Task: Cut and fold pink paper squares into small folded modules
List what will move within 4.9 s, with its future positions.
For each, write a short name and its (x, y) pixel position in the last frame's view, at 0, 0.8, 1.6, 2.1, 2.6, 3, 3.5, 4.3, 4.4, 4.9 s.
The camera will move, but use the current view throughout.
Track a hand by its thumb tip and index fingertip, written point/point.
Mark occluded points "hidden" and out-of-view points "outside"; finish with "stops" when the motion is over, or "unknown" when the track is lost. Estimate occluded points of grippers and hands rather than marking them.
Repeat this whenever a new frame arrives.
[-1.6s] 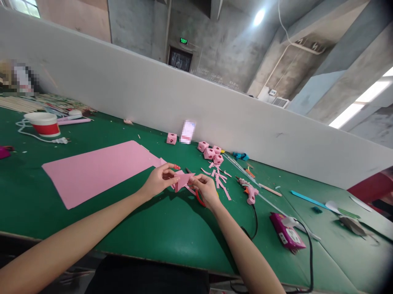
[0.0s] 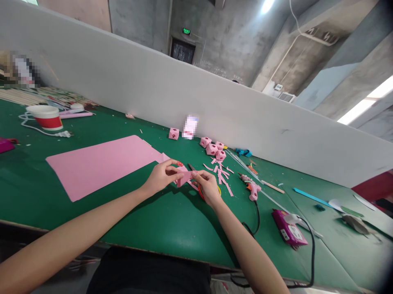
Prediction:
small pink paper square: (185, 177) (185, 177) (185, 177) (185, 179) (181, 179) (181, 179) (181, 178) (182, 174) (182, 174) (177, 178)
right hand: (193, 173)/(193, 176) (194, 172)/(195, 176) (208, 162)/(196, 170) (194, 171)/(189, 179) (188, 174)/(187, 177) (187, 175)/(186, 177) (187, 174)/(184, 177) (183, 174)/(184, 181) (182, 175)/(182, 181) (177, 179)/(177, 185)

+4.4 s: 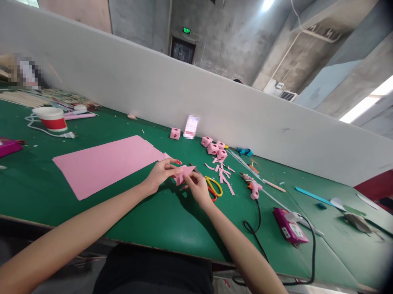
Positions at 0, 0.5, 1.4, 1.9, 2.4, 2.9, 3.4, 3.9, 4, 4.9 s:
right hand: (184, 174)/(184, 180) (179, 179)/(179, 184) (186, 175)/(185, 180) (188, 176)/(186, 178) (187, 176)/(187, 179) (197, 172)/(196, 173) unknown

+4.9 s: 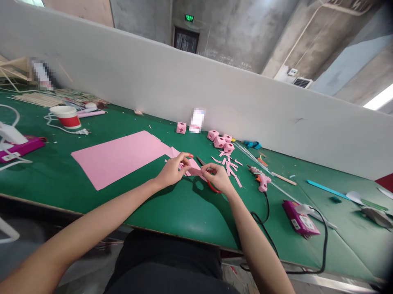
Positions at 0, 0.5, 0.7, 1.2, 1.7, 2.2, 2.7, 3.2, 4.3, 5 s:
left hand: (191, 167)/(193, 159) (191, 167)/(192, 159) (194, 168)/(194, 161) (182, 160)/(183, 155) (193, 167)/(192, 159) (194, 169)/(194, 161) (189, 164)/(189, 157) (191, 166)/(191, 157) (182, 155)/(181, 141) (188, 161)/(190, 148)
right hand: (202, 172)/(201, 173) (205, 164)/(205, 163) (196, 169)/(195, 171) (206, 165)/(205, 169) (197, 169)/(196, 171) (195, 170)/(195, 173) (208, 164)/(207, 163) (194, 170)/(193, 172) (195, 170)/(195, 175) (197, 168)/(195, 168)

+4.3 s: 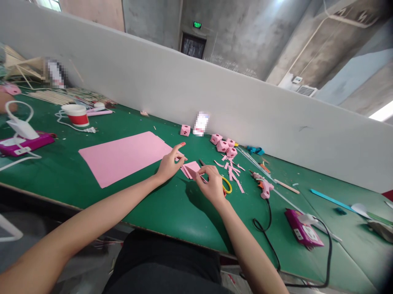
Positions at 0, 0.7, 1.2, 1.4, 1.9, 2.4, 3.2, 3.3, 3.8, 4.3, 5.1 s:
left hand: (185, 158)/(185, 144) (192, 164)/(194, 151) (193, 165)/(191, 151) (192, 162)/(189, 151) (191, 162)/(189, 154) (190, 160)/(187, 155) (188, 157)/(187, 148) (192, 162)/(192, 152) (197, 169)/(195, 158) stops
right hand: (198, 173)/(198, 178) (200, 171)/(198, 171) (198, 173)/(196, 169) (196, 175)/(193, 171) (192, 177)/(190, 172) (192, 176)/(190, 171) (198, 170)/(196, 167) (198, 170)/(196, 168) (200, 167)/(198, 167) (199, 168)/(198, 167) (197, 170)/(196, 171)

